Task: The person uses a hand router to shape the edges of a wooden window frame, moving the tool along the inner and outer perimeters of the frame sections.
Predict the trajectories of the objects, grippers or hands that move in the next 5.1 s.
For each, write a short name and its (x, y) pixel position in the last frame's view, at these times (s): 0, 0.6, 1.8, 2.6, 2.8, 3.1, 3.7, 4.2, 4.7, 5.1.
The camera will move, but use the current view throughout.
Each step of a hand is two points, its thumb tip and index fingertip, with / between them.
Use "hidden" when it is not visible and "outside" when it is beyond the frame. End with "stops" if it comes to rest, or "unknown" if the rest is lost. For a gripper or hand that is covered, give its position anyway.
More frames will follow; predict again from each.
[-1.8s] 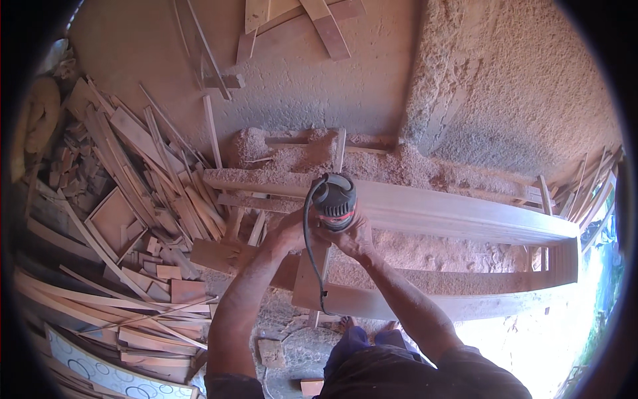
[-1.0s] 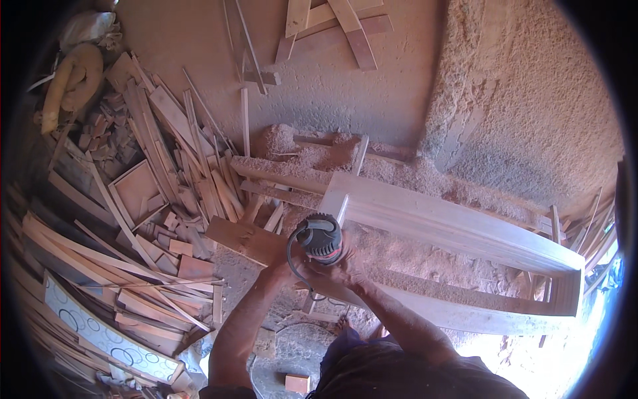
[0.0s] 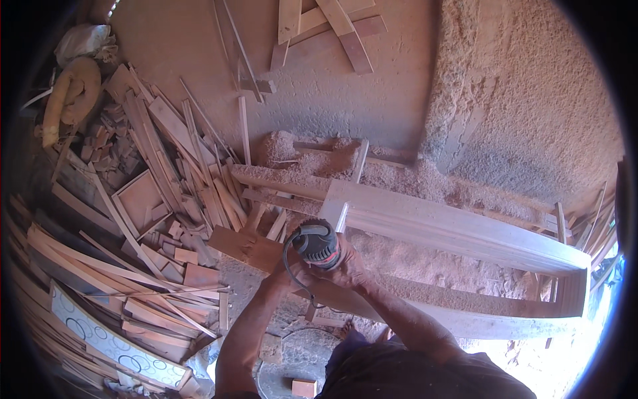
black and red hand router: (319, 245) (340, 203) (351, 183) (353, 191) (340, 208) (314, 243) (308, 249) (307, 256) (349, 271) (360, 279)
left hand: (322, 273)/(326, 249) (334, 238)/(339, 216) (343, 225)/(352, 195) (341, 239)/(346, 212) (334, 249)/(338, 223) (325, 281)/(327, 247) (332, 284)/(305, 261) (344, 286)/(312, 272) (378, 299)/(346, 286) (387, 302)/(354, 289)
right hand: (308, 271)/(318, 238) (326, 231)/(336, 205) (338, 206)/(348, 186) (332, 220)/(345, 199) (324, 237)/(333, 212) (306, 269)/(318, 239) (321, 290)/(300, 257) (334, 292)/(307, 266) (376, 306)/(347, 285) (385, 310)/(351, 282)

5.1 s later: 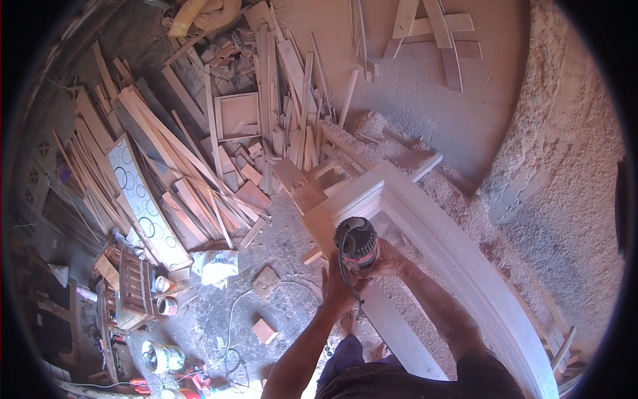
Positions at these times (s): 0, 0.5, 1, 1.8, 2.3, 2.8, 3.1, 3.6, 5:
black and red hand router: (357, 244) (331, 214) (319, 199) (335, 190) (324, 201) (348, 227) (360, 244) (389, 285) (414, 326)
left hand: (367, 284)/(349, 253) (346, 255)/(344, 235) (333, 242)/(335, 224) (339, 233)/(337, 204) (338, 246)/(341, 225) (362, 271)/(364, 248) (374, 289)/(376, 266) (399, 325)/(403, 303) (418, 356)/(407, 332)
right hand: (356, 280)/(347, 240) (335, 249)/(331, 214) (319, 231)/(321, 191) (327, 222)/(336, 191) (326, 237)/(325, 205) (349, 266)/(345, 234) (363, 286)/(359, 251) (393, 327)/(389, 290) (411, 361)/(413, 329)

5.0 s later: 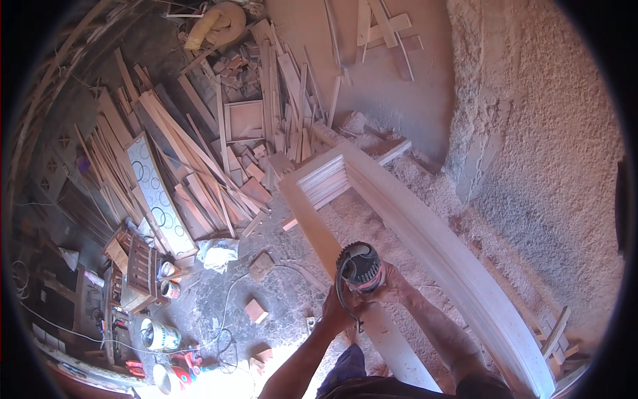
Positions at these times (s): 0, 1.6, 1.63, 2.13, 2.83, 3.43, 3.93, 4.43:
black and red hand router: (361, 268) (299, 181) (300, 182) (334, 232) (373, 277) (410, 314) (435, 363) (432, 362)
left hand: (370, 304)/(358, 278) (318, 219)/(322, 204) (319, 221)/(323, 206) (353, 274)/(355, 254) (386, 321)/(373, 287) (411, 342)/(407, 323) (421, 381)/(429, 365) (428, 390)/(417, 361)
right hand: (357, 301)/(358, 270) (302, 214)/(303, 186) (303, 215)/(303, 188) (337, 269)/(337, 231) (373, 321)/(371, 281) (405, 360)/(405, 318) (425, 398)/(427, 360) outside/(427, 362)

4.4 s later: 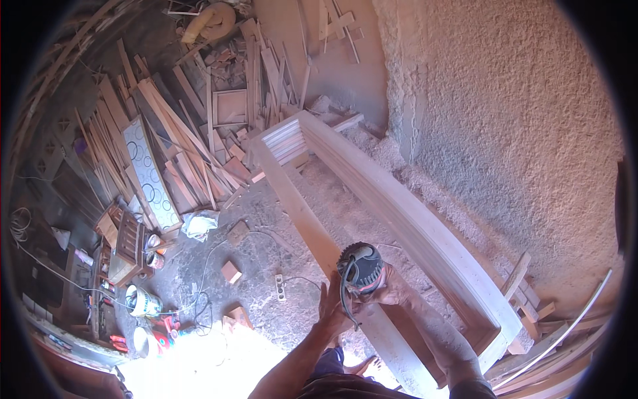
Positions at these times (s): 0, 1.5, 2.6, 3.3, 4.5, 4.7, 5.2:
black and red hand router: (362, 269) (295, 180) (358, 256) (390, 297) (404, 327) (394, 311) (363, 268)
left hand: (367, 310)/(351, 273) (304, 223)/(296, 196) (366, 300)/(352, 265) (397, 330)/(381, 312) (403, 360)/(395, 335) (398, 347)/(384, 320) (373, 310)/(352, 278)
right hand: (357, 303)/(352, 263) (294, 211)/(296, 183) (352, 298)/(353, 256) (386, 343)/(384, 296) (401, 364)/(394, 318) (389, 349)/(384, 306) (360, 310)/(359, 270)

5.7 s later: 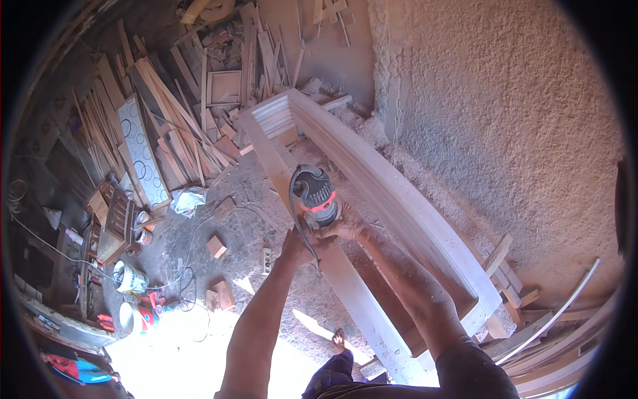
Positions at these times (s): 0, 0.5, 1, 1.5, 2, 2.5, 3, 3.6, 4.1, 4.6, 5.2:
black and red hand router: (316, 197) (375, 281) (402, 322) (413, 338) (422, 336) (420, 340) (403, 315) (367, 227) (323, 187) (295, 169) (274, 139)
left hand: (330, 245)/(316, 211) (378, 321)/(361, 290) (403, 357)/(388, 326) (419, 362)/(393, 336) (415, 353)/(390, 336) (420, 358)/(397, 336) (392, 344)/(378, 317) (360, 270)/(345, 239) (328, 225)/(317, 202) (307, 211)/(297, 182) (285, 171)/(278, 151)
right hand: (317, 236)/(314, 201) (369, 324)/(368, 275) (395, 359)/(393, 313) (406, 369)/(398, 334) (425, 365)/(403, 339) (414, 372)/(400, 331) (395, 350)/(389, 312) (353, 261)/(349, 239) (311, 220)/(315, 186) (292, 199)/(297, 173) (271, 163)/(276, 145)

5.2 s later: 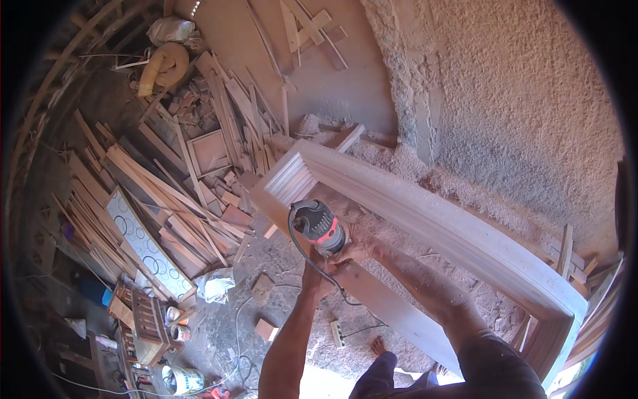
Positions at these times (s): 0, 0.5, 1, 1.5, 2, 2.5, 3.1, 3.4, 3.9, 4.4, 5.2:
black and red hand router: (320, 226) (305, 220) (364, 203) (523, 311) outside hidden hidden hidden hidden hidden hidden
light wooden window frame: (397, 253) (397, 253) (397, 253) (422, 266) (458, 270) (482, 263) (586, 326) hidden hidden hidden hidden
left hand: (351, 265)/(328, 238) (332, 256)/(321, 239) (339, 227)/(325, 209) (383, 182)/(384, 189) (379, 186)/(378, 194) (377, 134)/(379, 137) unknown
right hand: (330, 262)/(325, 234) (315, 250)/(310, 224) (363, 233)/(367, 203) (500, 310)/(525, 287) outside unknown

